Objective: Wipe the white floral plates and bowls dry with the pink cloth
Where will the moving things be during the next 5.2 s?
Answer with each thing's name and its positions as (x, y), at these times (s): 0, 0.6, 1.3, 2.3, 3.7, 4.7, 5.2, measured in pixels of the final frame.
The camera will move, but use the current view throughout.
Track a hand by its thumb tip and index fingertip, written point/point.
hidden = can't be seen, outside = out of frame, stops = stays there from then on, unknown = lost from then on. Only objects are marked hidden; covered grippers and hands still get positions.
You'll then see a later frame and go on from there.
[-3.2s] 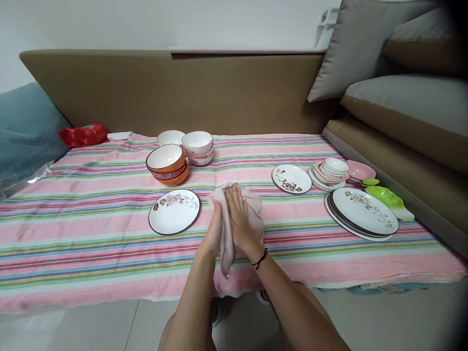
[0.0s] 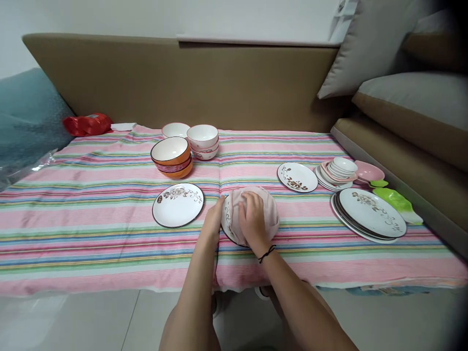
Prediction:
pink cloth: (256, 214) (253, 209) (257, 213) (264, 206) (240, 216) (246, 219) (253, 213)
white floral plate: (247, 216) (250, 217) (241, 212) (237, 200) (253, 227) (247, 227) (231, 203)
left hand: (227, 195)/(232, 202) (236, 204)/(237, 202) (218, 194)/(222, 191) (209, 193)/(211, 189) (235, 192)/(236, 215) (237, 195)/(230, 217) (205, 188)/(213, 188)
right hand: (242, 203)/(238, 195) (241, 198)/(243, 189) (257, 186)/(256, 195) (262, 188)/(256, 185) (238, 196)/(230, 202) (248, 189)/(245, 199) (258, 188)/(263, 200)

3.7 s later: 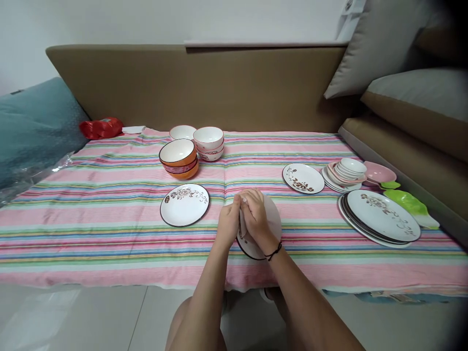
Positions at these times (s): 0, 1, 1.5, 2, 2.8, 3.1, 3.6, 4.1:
pink cloth: (245, 215) (251, 219) (258, 214) (272, 232) (274, 229) (271, 223) (267, 221) (274, 219)
white floral plate: (258, 227) (253, 227) (237, 203) (242, 202) (278, 181) (335, 180) (404, 207) (397, 207)
left hand: (240, 193)/(241, 215) (242, 195)/(235, 216) (211, 189)/(218, 189) (211, 187)/(224, 183) (257, 191)/(267, 192) (270, 211)/(265, 206) (257, 206)/(249, 212) (271, 208)/(260, 212)
right hand: (242, 197)/(235, 202) (253, 189)/(250, 199) (263, 188)/(267, 201) (277, 195)/(279, 199) (301, 185)/(292, 180) (359, 191)/(354, 187) (417, 225)/(413, 220) (402, 225)/(400, 221)

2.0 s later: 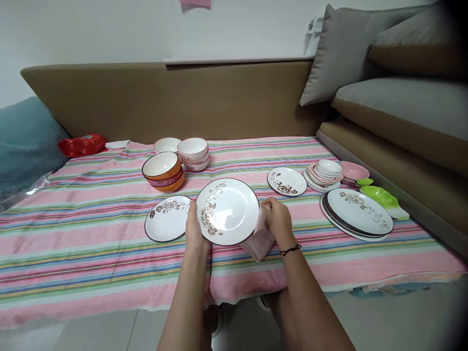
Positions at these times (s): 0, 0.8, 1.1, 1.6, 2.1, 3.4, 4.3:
pink cloth: (259, 239) (258, 237) (258, 230) (255, 228) (260, 226) stops
white floral plate: (227, 212) (258, 189) (311, 184) (375, 204) (370, 205) (366, 202) (367, 201)
left hand: (195, 200)/(209, 194) (239, 201)/(250, 201) (255, 218)/(251, 214) (243, 214)/(236, 220) (256, 216)/(247, 220) (252, 217)/(246, 221) (258, 218)/(247, 222)
right hand: (262, 202)/(264, 206) (280, 192)/(273, 187) (334, 193)/(330, 189) (389, 220)/(386, 215) (378, 221)/(376, 217) (375, 215)/(401, 216) (324, 197)/(321, 192)

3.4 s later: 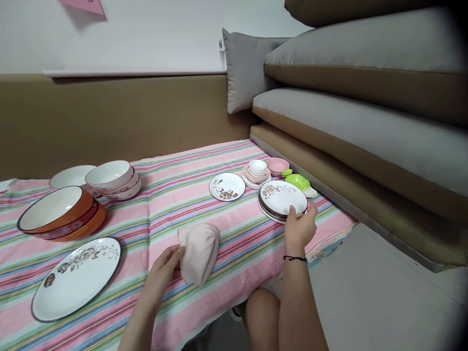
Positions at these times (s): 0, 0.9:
right hand: (292, 207)/(310, 202) (252, 203)/(251, 198)

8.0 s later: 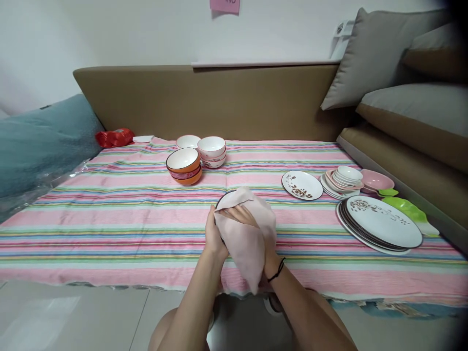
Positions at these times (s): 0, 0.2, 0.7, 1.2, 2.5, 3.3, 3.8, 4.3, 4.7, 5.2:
white floral plate: (241, 219) (246, 223) (243, 220) (252, 222) (250, 228) (248, 229) (250, 229) (250, 229) (252, 230) (241, 239)
left hand: (216, 205)/(233, 202) (223, 205)/(239, 202) (221, 204)/(233, 201) (234, 205)/(249, 204) (227, 213)/(238, 213) (226, 215)/(238, 214) (226, 215)/(240, 213) (227, 214)/(241, 213) (232, 209)/(244, 212) (230, 210)/(238, 213)

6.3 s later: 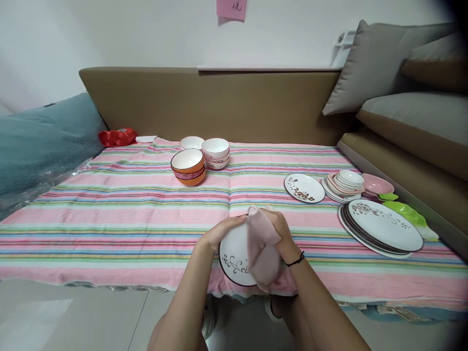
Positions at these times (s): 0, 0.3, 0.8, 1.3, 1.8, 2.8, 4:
pink cloth: (263, 247) (263, 232) (261, 244) (256, 239) (258, 240) (258, 245) (259, 240)
white floral plate: (245, 252) (242, 222) (249, 238) (249, 235) (249, 248) stops
left hand: (246, 216)/(252, 222) (224, 201)/(236, 201) (238, 207)/(249, 211) (237, 203)/(247, 207) (246, 212)/(255, 218) (250, 215)/(254, 218) (244, 210)/(252, 211)
right hand: (257, 217)/(264, 226) (268, 205)/(262, 208) (256, 212)/(256, 210) (255, 209)/(251, 199) (256, 212)/(258, 221) (250, 207)/(252, 221) (247, 212)/(249, 208)

